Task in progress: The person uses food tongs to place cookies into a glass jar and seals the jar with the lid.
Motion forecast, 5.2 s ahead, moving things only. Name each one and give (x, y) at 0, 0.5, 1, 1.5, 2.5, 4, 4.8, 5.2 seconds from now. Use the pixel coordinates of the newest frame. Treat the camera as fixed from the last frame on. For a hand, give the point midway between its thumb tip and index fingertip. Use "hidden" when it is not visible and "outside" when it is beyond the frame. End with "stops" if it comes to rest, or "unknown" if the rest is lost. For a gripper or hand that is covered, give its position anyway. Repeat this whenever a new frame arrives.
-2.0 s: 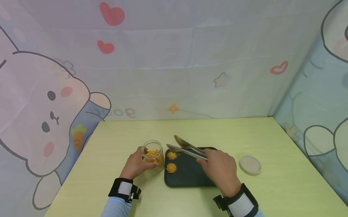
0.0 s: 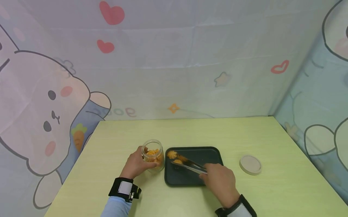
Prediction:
metal food tongs: (197, 168) (203, 166) (205, 165) (203, 166) (205, 160) (173, 146) (183, 144) (189, 145)
orange swirl cookie: (178, 162) (184, 159) (185, 158) (185, 159) (185, 152) (153, 141) (150, 151) (150, 151)
right hand: (205, 170) (210, 168) (212, 166) (210, 168) (211, 161) (185, 152) (194, 150) (198, 150)

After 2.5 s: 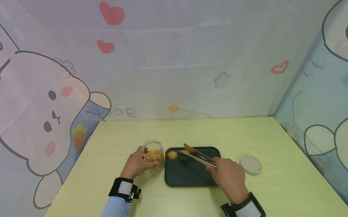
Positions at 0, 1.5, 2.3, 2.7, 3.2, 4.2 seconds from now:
metal food tongs: (205, 160) (173, 146) (183, 144) (189, 146) (190, 151) (189, 157)
orange swirl cookie: (185, 153) (153, 141) (150, 151) stops
right hand: (211, 161) (185, 152) (194, 150) (198, 150) (199, 156) (198, 160)

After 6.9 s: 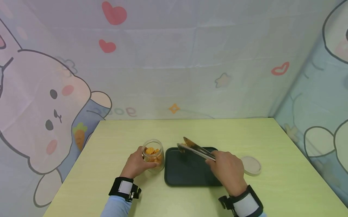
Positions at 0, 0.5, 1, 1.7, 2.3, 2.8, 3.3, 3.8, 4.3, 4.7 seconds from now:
metal food tongs: (204, 154) (194, 144) (176, 145) (180, 145) (189, 144) (203, 148) (214, 157) (217, 162) (218, 167) (219, 170)
orange swirl cookie: (185, 145) (172, 137) (155, 138) (156, 147) stops
right hand: (211, 156) (201, 148) (188, 151) (189, 149) (198, 148) (209, 150) (219, 158) (223, 162) (222, 169) (222, 170)

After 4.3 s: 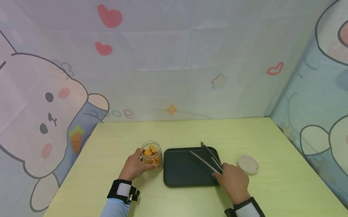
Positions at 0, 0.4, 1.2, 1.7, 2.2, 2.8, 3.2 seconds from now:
round beige jar lid: (248, 165) (248, 165) (248, 165) (246, 163) (244, 160) (230, 154) (211, 148)
right hand: (220, 170) (220, 171) (241, 154) (241, 158) (238, 155) (227, 147) (210, 142)

